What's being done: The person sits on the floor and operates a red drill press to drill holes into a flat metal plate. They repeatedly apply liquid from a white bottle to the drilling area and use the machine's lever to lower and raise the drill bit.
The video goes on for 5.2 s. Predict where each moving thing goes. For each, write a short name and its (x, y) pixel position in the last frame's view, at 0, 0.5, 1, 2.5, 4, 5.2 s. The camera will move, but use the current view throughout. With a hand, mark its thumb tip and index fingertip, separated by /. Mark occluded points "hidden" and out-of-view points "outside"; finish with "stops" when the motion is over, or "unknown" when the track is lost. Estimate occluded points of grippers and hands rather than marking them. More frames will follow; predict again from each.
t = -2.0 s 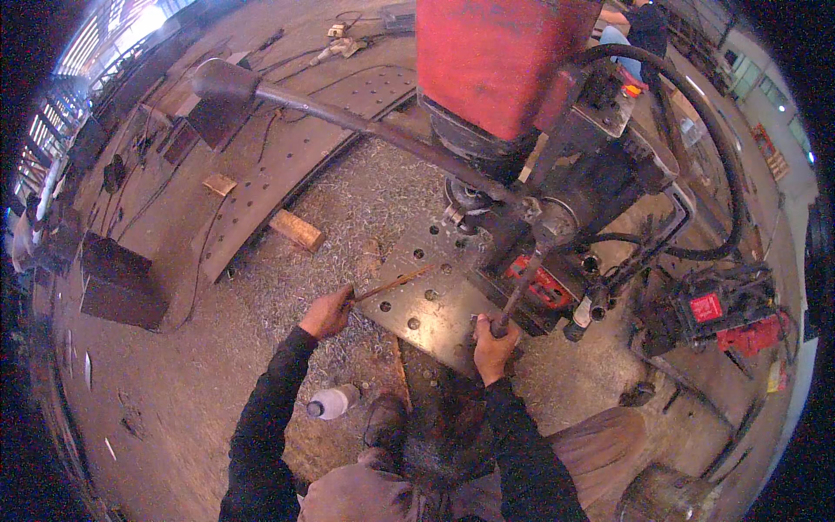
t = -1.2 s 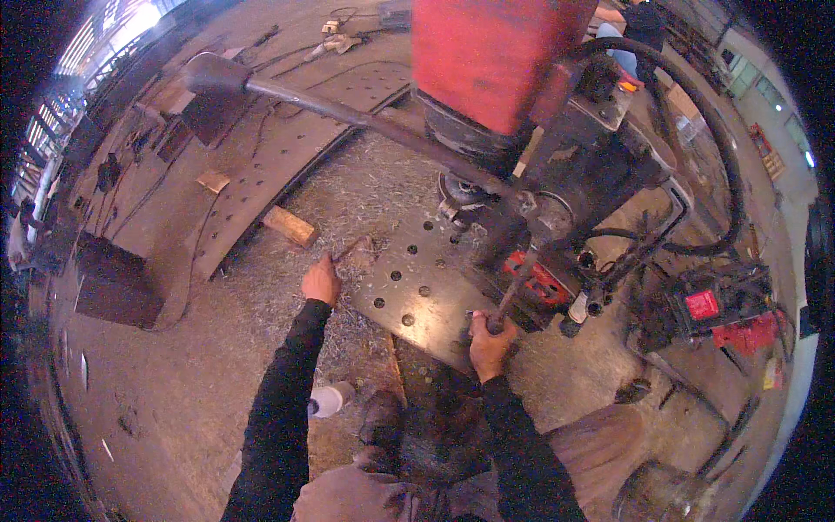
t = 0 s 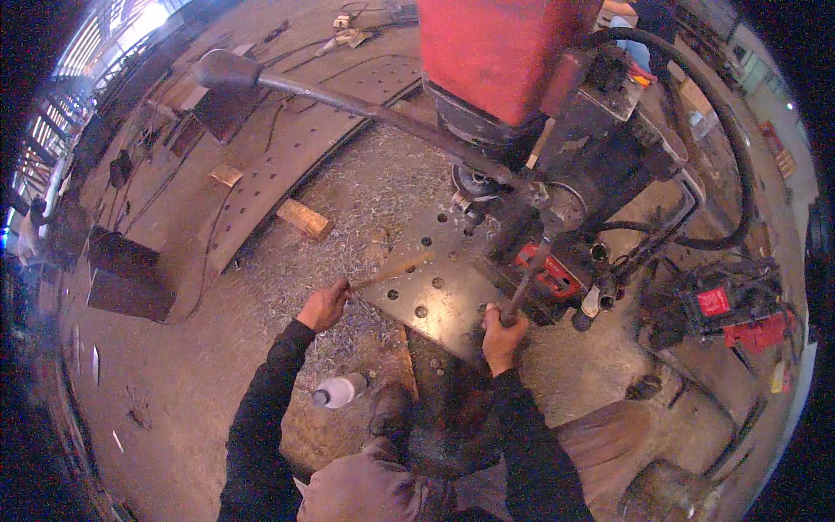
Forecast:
thin wooden stick: (389, 273) (379, 269) (412, 263) (376, 226) (337, 262) (336, 278)
three-spoke drill feed lever: (536, 194) (537, 191) (540, 195) (558, 197) (548, 178) (542, 203)
left hand: (342, 297)/(341, 284) (339, 286)/(340, 273) (364, 280)/(366, 269) (371, 245)/(367, 228) (341, 281)/(329, 276) (450, 266)/(436, 248)
right hand: (490, 307)/(495, 310) (494, 306)/(495, 310) (494, 307)/(495, 313) (499, 310)/(503, 314) (497, 303)/(497, 309) (466, 289)/(476, 291)

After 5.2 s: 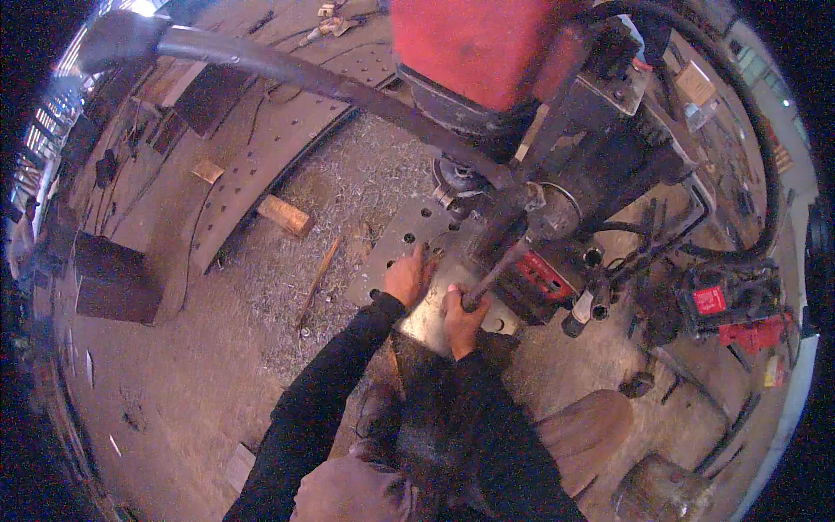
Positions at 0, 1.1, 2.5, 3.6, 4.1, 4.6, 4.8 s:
three-spoke drill feed lever: (532, 197) (544, 210) stops
left hand: (436, 263)/(422, 244) (457, 248)/(444, 244) (455, 247)/(440, 244) (457, 248)/(445, 250) (457, 246)/(446, 249) (458, 250)/(445, 252) (455, 254)/(441, 255)

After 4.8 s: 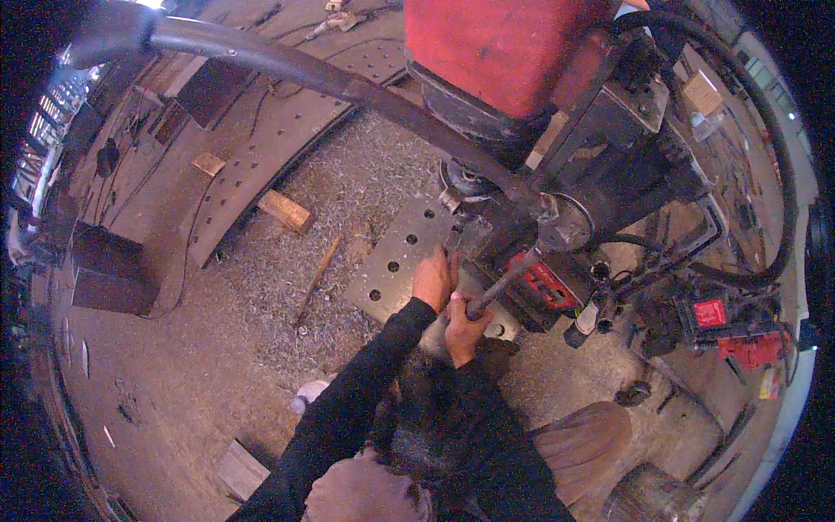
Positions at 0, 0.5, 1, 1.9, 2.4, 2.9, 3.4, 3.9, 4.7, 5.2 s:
three-spoke drill feed lever: (545, 207) (546, 206) (552, 210) (540, 207) (532, 210) (554, 207) (549, 200) (544, 186) (503, 164) (524, 180)
thin bent metal wire: (453, 245) (450, 242) (451, 238) (447, 239) (428, 257) (442, 244) (376, 234) (428, 260) (424, 297) (424, 297)
left hand: (455, 256)/(441, 256) (456, 253)/(441, 250) (455, 249)/(442, 247) (451, 252)/(440, 252) (424, 273)/(412, 268) (442, 262)/(430, 259) (399, 249)/(390, 247) (422, 277)/(409, 275) (207, 144)/(267, 131) (122, 34)/outside
right hand: (457, 292)/(469, 295) (460, 292)/(470, 296) (459, 295)/(473, 298) (458, 294)/(461, 297) (453, 296)/(458, 297) (462, 292)/(475, 295) (443, 270)/(449, 273) (464, 291)/(466, 296) (471, 299)/(474, 309) (474, 303)/(480, 305)

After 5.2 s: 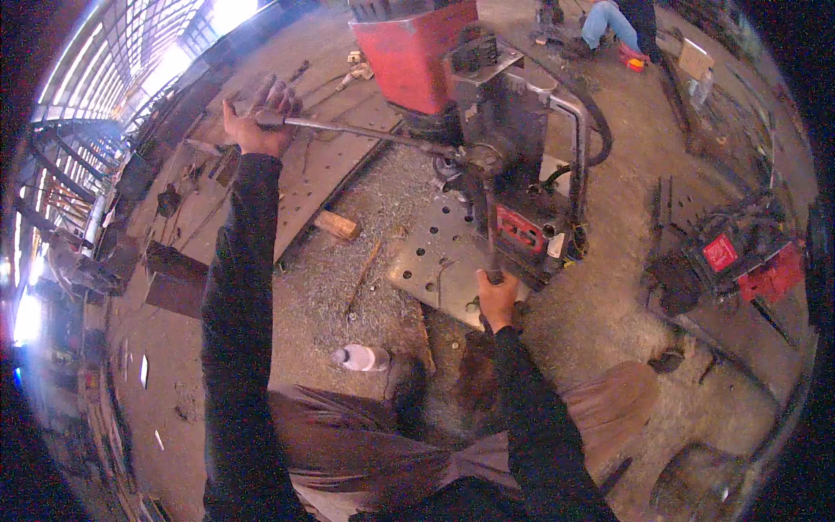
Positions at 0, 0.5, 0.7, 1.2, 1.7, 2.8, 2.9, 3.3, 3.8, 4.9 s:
three-spoke drill feed lever: (478, 157) (415, 136) (360, 125) (377, 121) (385, 126) (379, 121) (363, 126) (379, 125) stops
thin bent metal wire: (442, 273) (442, 273) (442, 273) (453, 252) (464, 234) (480, 230) (460, 230) (465, 232) stops
left hand: (221, 96)/(272, 76) (201, 68)/(236, 92) (202, 68)/(243, 77) (214, 79)/(233, 103) (225, 75)/(233, 104) stops
right hand: (480, 269)/(487, 272) (475, 307)/(493, 305) (436, 316)/(456, 312) (444, 262)/(452, 268) (457, 239)/(467, 254) (463, 236)/(469, 248) (461, 235)/(462, 246) (456, 237)/(464, 250) stops

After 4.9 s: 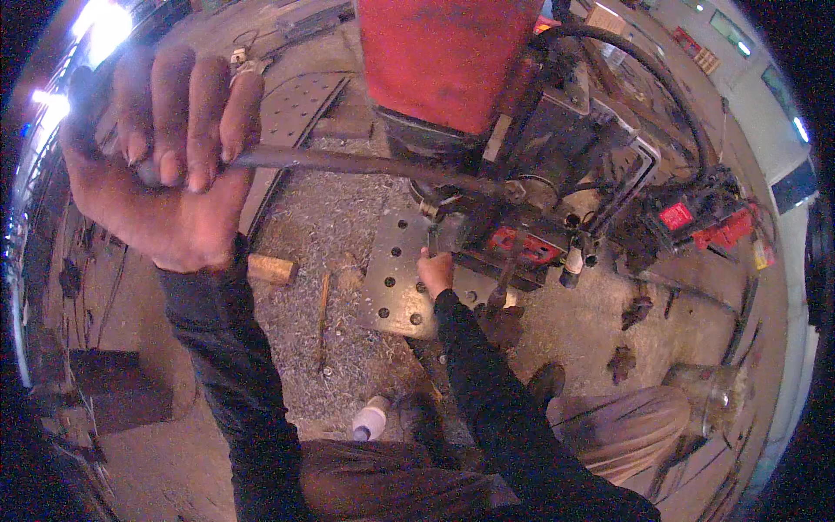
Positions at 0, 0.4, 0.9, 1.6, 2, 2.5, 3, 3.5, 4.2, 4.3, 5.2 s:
three-spoke drill feed lever: (513, 192) (518, 190) (529, 190) (529, 192) (530, 194) (539, 192) (541, 197) (581, 224) (566, 200) (581, 199) (535, 195)
left hand: (82, 83)/(115, 154) (71, 88)/(122, 145) (92, 63)/(130, 145) (93, 65)/(129, 148) (93, 67)/(130, 151) (90, 63)/(131, 144) unknown

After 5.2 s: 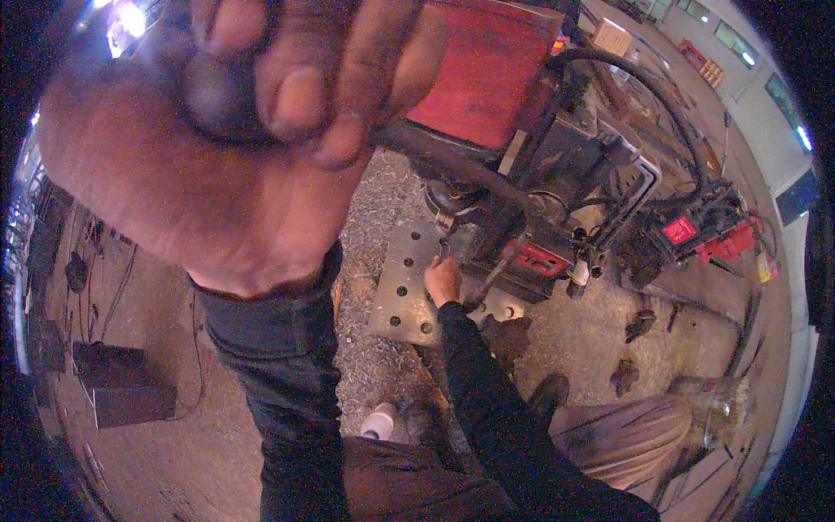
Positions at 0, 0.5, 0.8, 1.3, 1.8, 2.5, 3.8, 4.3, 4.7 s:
three-spoke drill feed lever: (534, 205) (524, 207) (526, 209) (530, 197) (559, 190) (554, 141) (555, 120) (560, 111) (554, 129)
right hand: (434, 255)/(438, 267) (433, 256)/(439, 266) (429, 264)/(438, 272) (434, 255)/(442, 267) (433, 254)/(440, 262) (430, 276)/(436, 278) (426, 266)/(434, 266) (435, 263)/(446, 273) (434, 265)/(439, 271)

